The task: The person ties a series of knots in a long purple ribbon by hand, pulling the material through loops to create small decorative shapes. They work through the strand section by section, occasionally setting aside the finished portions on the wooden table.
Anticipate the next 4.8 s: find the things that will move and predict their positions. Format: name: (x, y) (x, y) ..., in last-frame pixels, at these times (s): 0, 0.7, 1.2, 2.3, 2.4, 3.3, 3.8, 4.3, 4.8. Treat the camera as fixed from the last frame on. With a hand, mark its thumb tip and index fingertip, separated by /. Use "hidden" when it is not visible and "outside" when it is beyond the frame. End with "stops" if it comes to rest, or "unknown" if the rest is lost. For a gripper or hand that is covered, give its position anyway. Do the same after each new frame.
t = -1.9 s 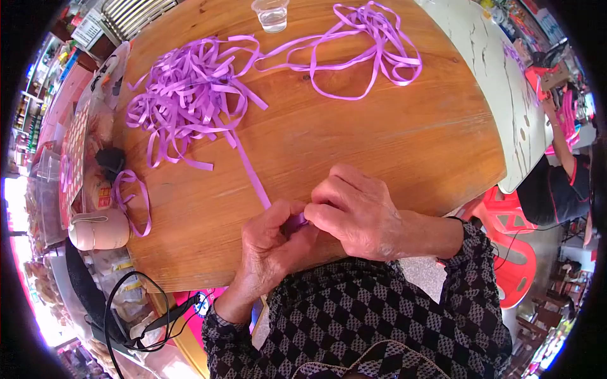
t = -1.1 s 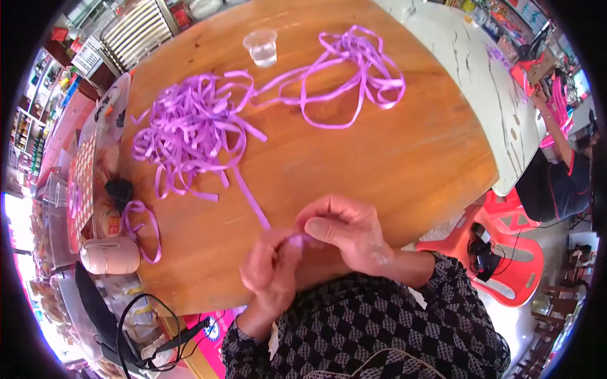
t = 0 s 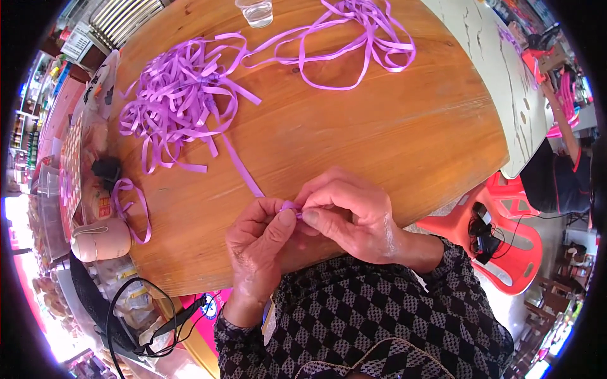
single purple ribbon strand: (264, 197) (263, 196) (264, 194) (248, 198) (241, 203) (232, 227) (234, 229) (244, 226) (242, 226)
left hand: (286, 209)/(295, 207) (290, 208)/(296, 207) (288, 206)/(296, 206) (246, 221)/(242, 205) (251, 235)/(241, 213) (305, 236)/(312, 221) (313, 229)/(314, 217) (323, 236)/(326, 223) (321, 233)/(325, 227)
right hand: (309, 214)/(307, 209) (311, 215)/(312, 209) (315, 214)/(313, 209) (326, 211)/(329, 206) (325, 215)/(330, 212) (326, 231)/(328, 225) (324, 228)/(332, 218) (333, 228)/(341, 217) (326, 248)/(313, 218)

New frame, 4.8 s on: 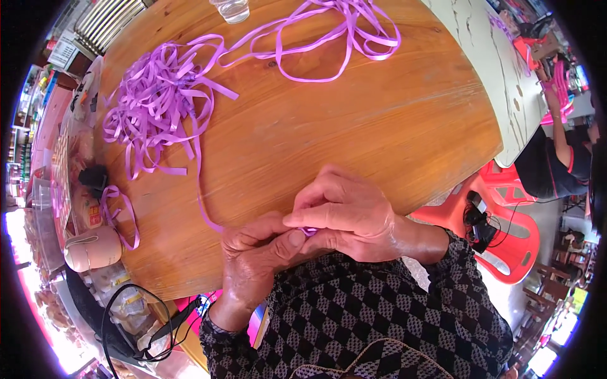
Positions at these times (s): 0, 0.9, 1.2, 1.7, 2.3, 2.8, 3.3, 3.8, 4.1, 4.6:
single purple ribbon strand: (220, 229) (221, 231) (228, 238) (226, 240) (219, 244) (221, 248) (222, 249) (218, 246) (214, 244) (216, 252)
left hand: (301, 233)/(306, 226) (296, 227)/(297, 220) (298, 230)/(299, 222) (302, 233)/(298, 222) (302, 230)/(302, 224) (301, 227)/(299, 219) (304, 236)/(302, 227) (296, 234)/(295, 233) (296, 235)/(294, 234) (304, 247)/(300, 246)
right hand: (308, 249)/(290, 219) (318, 229)/(319, 213) (315, 228)/(319, 217) (318, 223)/(320, 220) (317, 221)/(320, 215) (325, 215)/(322, 199) (313, 237)/(314, 220) (310, 238)/(311, 229) (308, 240)/(310, 225) (324, 252)/(325, 242)

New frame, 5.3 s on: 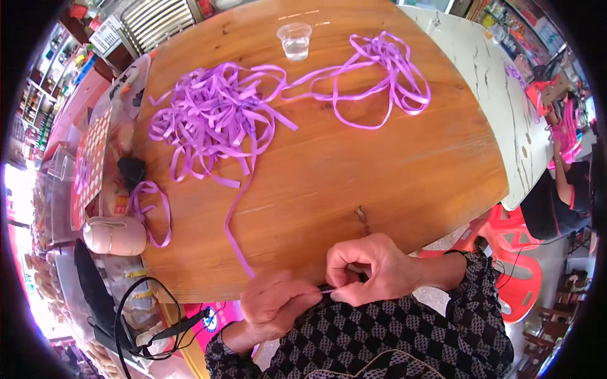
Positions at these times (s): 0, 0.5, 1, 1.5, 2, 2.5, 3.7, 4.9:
single purple ribbon strand: (245, 265) (274, 241) (262, 206) (261, 212) (262, 226) (273, 215) (273, 199) (275, 211)
left hand: (318, 298)/(312, 293) (170, 284)/(175, 290) (178, 225)/(168, 213) (358, 231)/(352, 218) (303, 236)/(319, 219) (348, 260)/(344, 245) (329, 244)/(331, 230) (325, 253)/(324, 243)
right hand: (336, 299)/(346, 285) (298, 240)/(295, 230) (384, 164)/(382, 156) (353, 237)/(351, 228) (366, 229)/(371, 220) (355, 247)/(356, 237) (338, 245)/(343, 239) (336, 257)/(332, 240)

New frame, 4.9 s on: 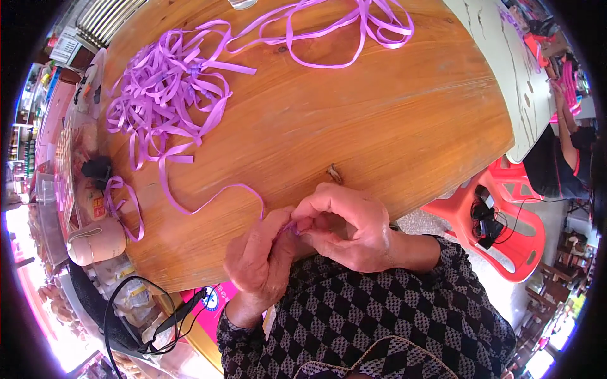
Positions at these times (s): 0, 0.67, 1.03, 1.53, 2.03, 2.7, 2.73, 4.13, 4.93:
single purple ribbon strand: (225, 188) (238, 210) (240, 209) (273, 197) (236, 204) (240, 217) (240, 217) (222, 218) (226, 226)
left hand: (293, 229)/(290, 218) (292, 237)/(297, 229) (290, 225)/(293, 219) (266, 230)/(255, 198) (303, 239)/(295, 215) (307, 232)/(303, 221) (307, 232)/(303, 220) (306, 225)/(306, 223) (305, 224)/(305, 218)
right hand: (306, 232)/(297, 215) (310, 228)/(307, 216) (314, 228)/(311, 218) (324, 226)/(333, 217) (323, 224)/(331, 221) (326, 217)/(330, 214) (325, 218)/(328, 214) (317, 234)/(319, 215) (321, 223)/(324, 214)

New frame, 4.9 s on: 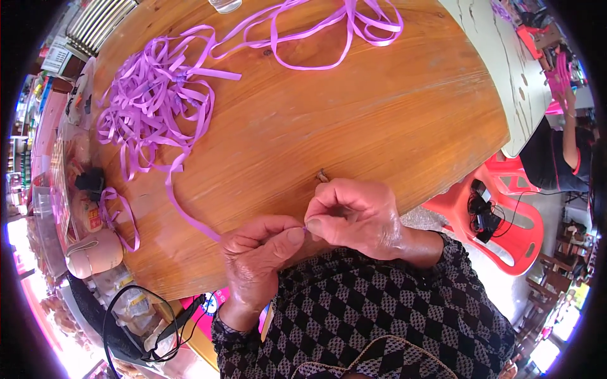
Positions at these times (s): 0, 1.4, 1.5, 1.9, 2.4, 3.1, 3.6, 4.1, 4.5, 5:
single purple ribbon strand: (216, 237) (228, 254) (229, 255) (249, 268) (266, 277) (305, 149) (302, 182) (285, 183) (279, 186) (270, 188)
left hand: (295, 232)/(295, 225) (328, 272)/(322, 267) (318, 268)/(311, 260) (264, 238)/(264, 228) (267, 240)/(271, 245) (122, 224)/(128, 225) (110, 223)/(113, 207) (279, 226)/(272, 203) (287, 222)/(280, 205) (289, 231)/(283, 215)
right hand: (311, 230)/(314, 221) (343, 269)/(355, 257) (371, 237)/(388, 224) (407, 149)/(411, 129) (328, 223)/(327, 211) (508, 103)/(504, 98) (486, 98)/(478, 81) (310, 210)/(302, 197) (305, 215)/(299, 205) (305, 211)/(304, 203)

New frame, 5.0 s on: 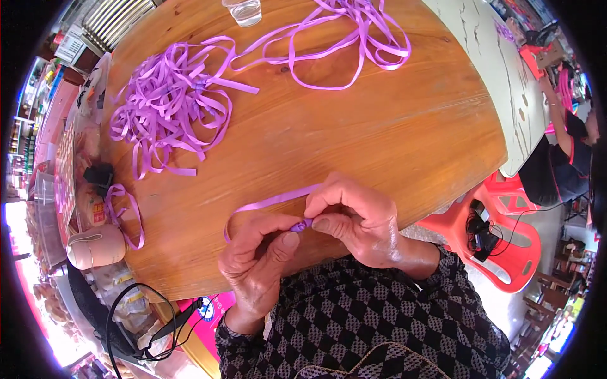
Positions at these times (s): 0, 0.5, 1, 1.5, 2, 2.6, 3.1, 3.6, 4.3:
single purple ribbon strand: (283, 197) (282, 196) (290, 191) (288, 190) (285, 191) (295, 192) (293, 198) (366, 50) hidden
bunch of purple ribbon loops: (349, 33) (349, 33) (349, 33) (349, 33) (349, 33) (349, 33) (349, 33) (349, 33) (388, 55)
left hand: (298, 237)/(293, 223) (303, 237)/(296, 227) (309, 229)/(302, 220) (295, 226)/(291, 219) (296, 224)/(297, 221) (301, 227)/(298, 221) (300, 221)/(306, 210) (300, 203)/(262, 160) (278, 196)/(260, 167)
right hand: (313, 220)/(313, 212) (312, 226)/(315, 221) (312, 221)/(320, 221) (308, 226)/(312, 216) (309, 223)/(315, 216) (312, 228)/(312, 225) (317, 222)/(319, 213) outside (412, 19)/(414, 19)

